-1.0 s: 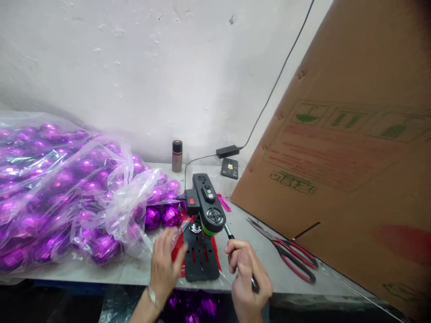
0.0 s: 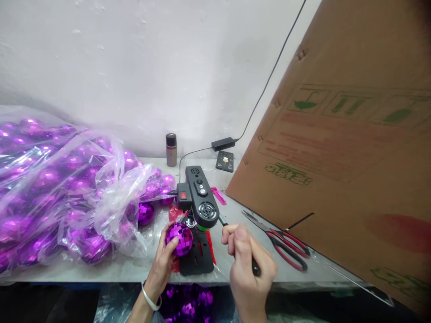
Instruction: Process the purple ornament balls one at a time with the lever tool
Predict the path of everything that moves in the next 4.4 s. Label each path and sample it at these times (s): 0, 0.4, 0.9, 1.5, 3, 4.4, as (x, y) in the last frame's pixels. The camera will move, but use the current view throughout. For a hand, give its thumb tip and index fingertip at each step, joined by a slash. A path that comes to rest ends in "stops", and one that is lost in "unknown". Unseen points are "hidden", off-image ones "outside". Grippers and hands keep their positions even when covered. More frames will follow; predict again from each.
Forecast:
purple faceted ornament ball: (179, 240) (166, 246) (174, 245) (183, 241) (197, 242) (197, 243)
drill press lever with black grip: (239, 245) (239, 246) (239, 246) (239, 247) (237, 254) (234, 256)
left hand: (176, 232)/(172, 220) (157, 239)/(162, 235) (170, 239)/(171, 241) (188, 243)/(175, 228) (204, 250)/(191, 229) (204, 249)/(190, 229)
right hand: (236, 226)/(230, 259) (239, 231)/(229, 263) (237, 230)/(227, 261) (237, 233)/(227, 262) (235, 246)/(227, 271) (235, 255)/(223, 274)

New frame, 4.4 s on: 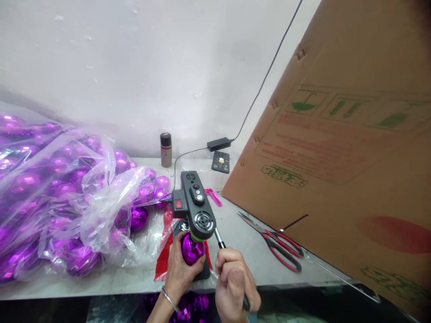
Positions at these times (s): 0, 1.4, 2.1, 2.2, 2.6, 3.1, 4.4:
purple faceted ornament ball: (138, 218) (135, 215) (173, 242) (178, 247) (189, 252) (192, 250) (193, 250)
drill press lever with black grip: (231, 266) hidden (237, 259) (238, 259) (237, 260) (237, 260) (232, 265)
left hand: (200, 253)/(186, 232) (144, 225)/(148, 211) (175, 240)/(167, 227) (183, 247)/(171, 229) (191, 264)/(181, 236) (198, 262)/(186, 232) (198, 261)/(188, 232)

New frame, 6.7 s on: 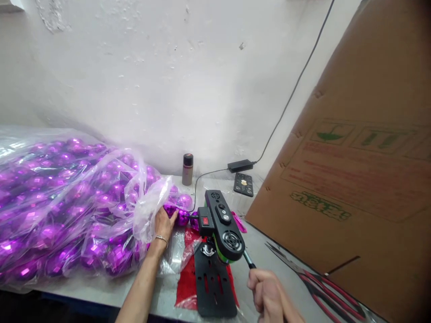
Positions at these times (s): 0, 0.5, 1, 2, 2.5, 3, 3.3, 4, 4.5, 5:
purple faceted ornament ball: (168, 211) (191, 259) (212, 277) (215, 278) (215, 278) (215, 278) (215, 304) hidden hidden hidden
purple faceted ornament ball: hidden (176, 228) (176, 228) (176, 228) (176, 228) (176, 228) (176, 228) (182, 227) (209, 259) (222, 269)
drill press lever with black grip: hidden (272, 285) (272, 290) (266, 299) (265, 301) (262, 301) (272, 291) (267, 301) (271, 287) (272, 292)
left hand: (176, 210)/(167, 204) (188, 253)/(185, 248) (218, 290)/(201, 257) (222, 290)/(205, 258) (221, 290)/(205, 258) (221, 290)/(206, 257) outside/(209, 287) (180, 236)/(171, 217) (192, 259)/(187, 251) (212, 284)/(195, 255)

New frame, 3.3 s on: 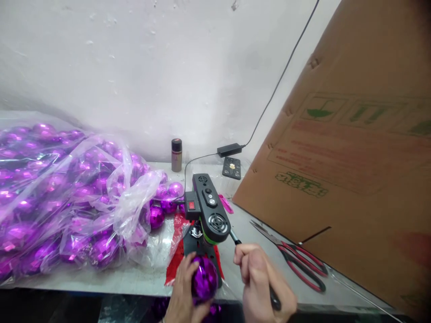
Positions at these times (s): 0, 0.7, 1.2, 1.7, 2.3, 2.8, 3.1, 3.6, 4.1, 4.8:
purple faceted ornament ball: (156, 217) (167, 214) (190, 247) (205, 253) (205, 253) (207, 254) (206, 254) (205, 251) (204, 253) (198, 256)
drill press lever with black grip: (254, 267) (249, 276) (253, 264) (254, 268) (255, 266) (254, 267) (252, 271) (248, 274) (247, 275) (245, 277)
left hand: (206, 293)/(198, 264) (169, 222)/(160, 204) (180, 242)/(177, 234) (201, 262)/(185, 238) (205, 266)/(190, 238) (207, 267)/(194, 236) (208, 272)/(197, 239) (208, 271)/(197, 239) stops
right hand: (251, 251)/(242, 284) (245, 264)/(238, 293) (251, 248)/(242, 283) (248, 252)/(236, 277) (250, 247)/(239, 277) (251, 248)/(239, 279) (249, 258)/(239, 288) (253, 266)/(237, 294) (253, 270)/(236, 295) (248, 271)/(236, 290)

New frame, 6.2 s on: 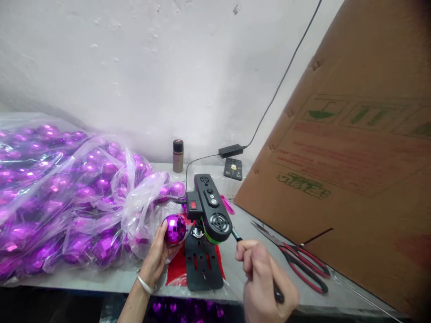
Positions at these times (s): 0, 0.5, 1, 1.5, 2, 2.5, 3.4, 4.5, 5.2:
purple faceted ornament ball: (174, 230) (198, 256) (206, 256) (204, 256) (205, 257) (205, 256) (206, 254) hidden hidden
purple faceted ornament ball: hidden hidden hidden hidden hidden hidden (186, 205) (181, 212) (187, 254)
drill press lever with black grip: (257, 265) (257, 267) (258, 269) (252, 274) (252, 276) (250, 276) (238, 277) (251, 272) (254, 265)
left hand: (163, 219)/(174, 222) (204, 269)/(189, 239) (209, 268)/(200, 239) (211, 270)/(197, 240) (211, 270)/(197, 240) (211, 268)/(197, 238) (213, 266)/(200, 237) (184, 203)/(182, 204) (194, 265)/(175, 234)
right hand: (259, 245)/(245, 281) (256, 247)/(243, 280) (252, 253)/(241, 281) (255, 266)/(238, 290) (254, 270)/(237, 293) (255, 271)/(237, 292) (246, 279)/(229, 292) (253, 260)/(240, 289) (256, 242)/(247, 279)

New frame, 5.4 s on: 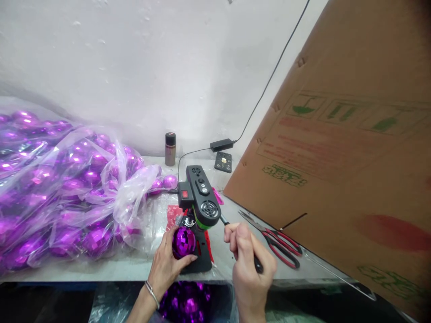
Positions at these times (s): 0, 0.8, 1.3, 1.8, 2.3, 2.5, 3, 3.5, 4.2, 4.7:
purple faceted ornament ball: (184, 243) (188, 237) (178, 233) (195, 245) (195, 245) (197, 245) (197, 245) (197, 244) (199, 243) (195, 246)
drill press lever with black grip: (240, 243) (241, 246) (241, 244) (242, 242) (236, 252) (237, 254) (236, 254) (235, 254) (231, 261) (240, 243)
left hand: (189, 253)/(178, 227) (196, 247)/(184, 221) (181, 233)/(175, 220) (200, 253)/(186, 229) (201, 251)/(189, 230) (201, 251)/(190, 230) (202, 251)/(191, 229) (202, 250)/(191, 229) (203, 250)/(192, 228) (199, 258)/(187, 234)
right hand: (240, 224)/(231, 257) (241, 229)/(232, 260) (241, 230)/(231, 259) (243, 225)/(231, 255) (238, 246)/(225, 268) (239, 247)/(223, 266) (239, 249)/(225, 268) (241, 248)/(224, 268) (238, 254)/(219, 273) (243, 227)/(230, 256)

